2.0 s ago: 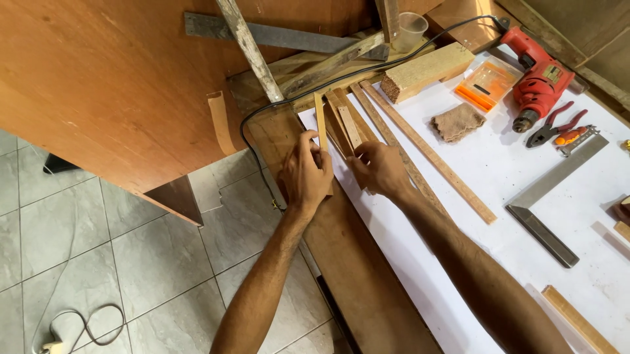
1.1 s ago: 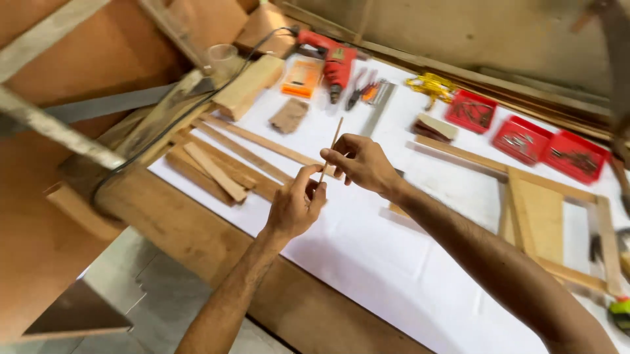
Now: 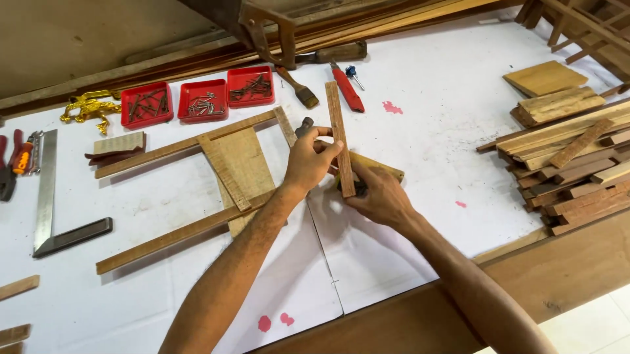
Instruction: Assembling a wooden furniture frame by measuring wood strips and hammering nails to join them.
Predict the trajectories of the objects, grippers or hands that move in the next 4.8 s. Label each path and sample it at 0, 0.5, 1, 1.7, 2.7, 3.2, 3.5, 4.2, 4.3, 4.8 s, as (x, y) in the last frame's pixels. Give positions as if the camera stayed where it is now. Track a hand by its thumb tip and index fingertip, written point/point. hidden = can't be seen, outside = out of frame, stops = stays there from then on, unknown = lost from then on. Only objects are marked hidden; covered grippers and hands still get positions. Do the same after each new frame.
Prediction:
short brown wood strip: (340, 140) (388, 128) (380, 113) (390, 114) (416, 132) (369, 112) (356, 107) stops
green and black tape measure: (358, 185) (418, 134) (409, 147) (427, 148) (431, 146) (397, 145) (397, 150) (417, 144) stops
left hand: (341, 144)/(337, 135) (393, 134)/(392, 121) (406, 121)/(400, 123) (387, 106)/(398, 111) (417, 118)/(415, 118) (365, 104)/(365, 106) (354, 102)/(354, 103) (350, 100)/(355, 105) stops
right hand: (344, 197)/(345, 157) (436, 110)/(416, 107) (415, 133)/(407, 117) (437, 119)/(422, 120) (448, 118)/(427, 121) (395, 123)/(389, 123) (392, 136)/(391, 130) (404, 140)/(407, 128) stops

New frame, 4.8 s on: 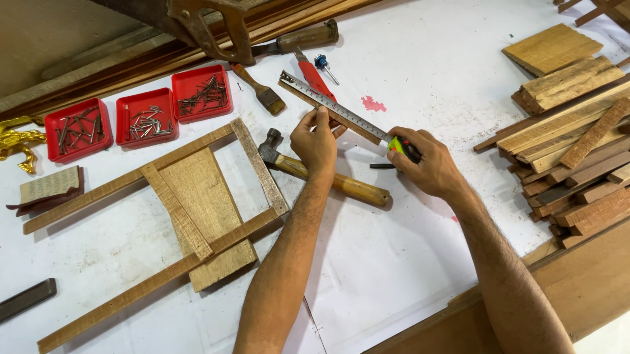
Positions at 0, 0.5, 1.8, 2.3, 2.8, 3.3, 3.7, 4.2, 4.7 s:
short brown wood strip: (329, 112) (347, 127) outside outside outside outside outside outside outside
green and black tape measure: (405, 150) (408, 147) outside outside outside outside outside outside hidden
left hand: (321, 108)/(328, 111) (343, 116)/(346, 124) outside outside outside outside outside outside outside
right hand: (392, 154)/(393, 135) (400, 142)/(403, 130) outside outside outside outside outside outside outside

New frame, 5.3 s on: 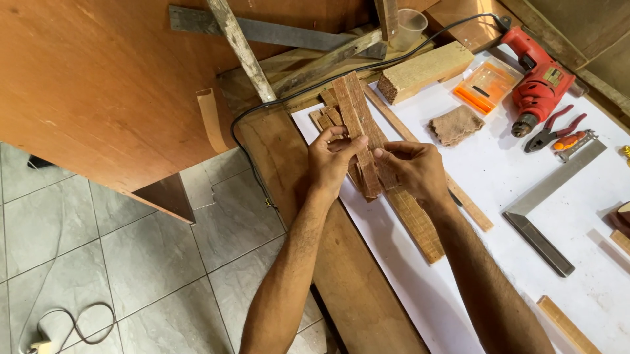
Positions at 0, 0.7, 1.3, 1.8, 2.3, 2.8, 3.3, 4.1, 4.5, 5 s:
short brown wood strip: (356, 138) (356, 136) (355, 136) (356, 138) (347, 140) (329, 144) stops
short brown wood strip: (371, 131) (368, 128) (369, 129) (371, 131) (362, 136) (344, 140) (433, 173) (459, 190) (443, 179) (434, 167)
green and black tape measure: hidden hidden hidden hidden (396, 171) (417, 165) (473, 233) (501, 253) (501, 253) (489, 251)
left hand: (364, 139)/(351, 132) (363, 137)/(355, 131) (363, 138)/(353, 132) (363, 139)/(354, 132) (360, 138)/(347, 134) (352, 137)/(346, 126) (462, 189)/(457, 186) (462, 184)/(462, 169) (448, 169)/(428, 158) (434, 158)/(434, 158)
right hand: (381, 153)/(380, 150) (378, 153)/(379, 148) (378, 155)/(380, 151) (378, 156)/(378, 153) (391, 152)/(391, 144) (404, 188)/(420, 143) (462, 254)/(467, 206) (500, 250)/(482, 219) (493, 257)/(484, 222) (480, 263)/(477, 225)

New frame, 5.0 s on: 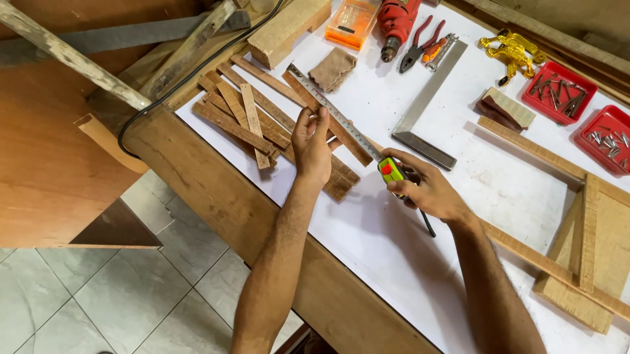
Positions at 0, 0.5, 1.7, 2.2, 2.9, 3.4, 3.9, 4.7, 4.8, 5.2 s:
short brown wood strip: (328, 118) (326, 119) (388, 162) (547, 232) outside outside (583, 227) (563, 217) (552, 211) (519, 208)
green and black tape measure: (395, 176) (396, 176) (426, 188) (594, 260) outside outside stops
wooden ladder-like frame: (589, 233) (589, 233) (589, 233) (589, 233) (589, 233) (589, 233) (592, 245) (549, 216) (533, 215) (517, 232)
left hand: (324, 109)/(329, 109) (321, 109)/(328, 108) (416, 164)/(398, 178) (592, 246)/(555, 244) outside outside (601, 251)/(566, 232) (555, 231)/(564, 221) (540, 227)/(547, 216) (505, 235)/(514, 219)
right hand: (391, 189)/(385, 156) (392, 189)/(385, 156) (430, 196)/(418, 171) (605, 285)/(618, 248) outside outside outside outside/(610, 262) (617, 263)/(591, 265) (563, 287)/(538, 293)

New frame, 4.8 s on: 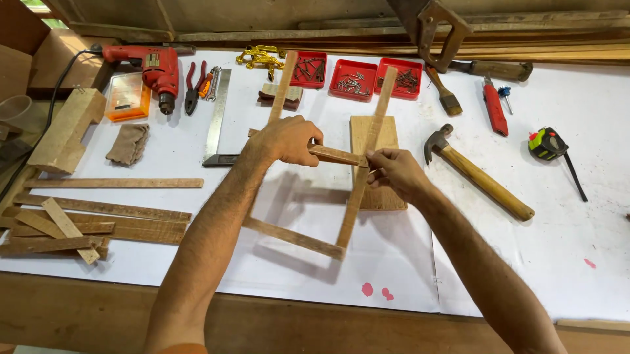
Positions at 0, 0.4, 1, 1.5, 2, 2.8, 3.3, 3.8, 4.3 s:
short brown wood strip: (308, 148) (297, 159) (296, 130) (301, 134) (379, 165) (383, 167) stops
wooden ladder-like frame: (313, 157) (315, 175) (306, 176) (287, 165) (277, 159) stops
left hand: (309, 165)/(313, 153) (301, 184)/(303, 169) (304, 138)/(298, 132) (305, 144)/(309, 132) (383, 148)/(377, 153) (378, 130)/(375, 128) (378, 129)/(375, 127) (380, 127)/(377, 124) (383, 113)/(379, 109)
right hand: (372, 152)/(366, 164) (349, 193)/(346, 207) (385, 185)/(380, 178) (357, 187)/(355, 176) (387, 141)/(386, 136) (382, 140)/(384, 135) (382, 143)/(384, 134) (382, 143)/(384, 134) (395, 115)/(397, 112)

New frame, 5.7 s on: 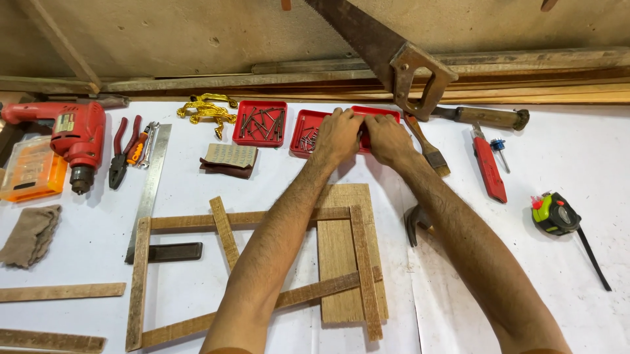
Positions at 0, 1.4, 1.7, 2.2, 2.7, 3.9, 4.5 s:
claw hammer with wooden handle: (418, 218) (418, 218) (418, 218) (418, 218) (418, 218) (472, 255) (415, 218)
left hand: (355, 141)/(355, 128) (356, 207)/(353, 204) (356, 209)/(353, 204) (358, 210)/(355, 205) stops
right hand: (362, 137)/(370, 125) (354, 222)/(362, 213) (359, 223)/(362, 214) (359, 222)/(363, 213) (357, 222)/(365, 212) (422, 234)/(435, 215) (394, 215)/(401, 225)

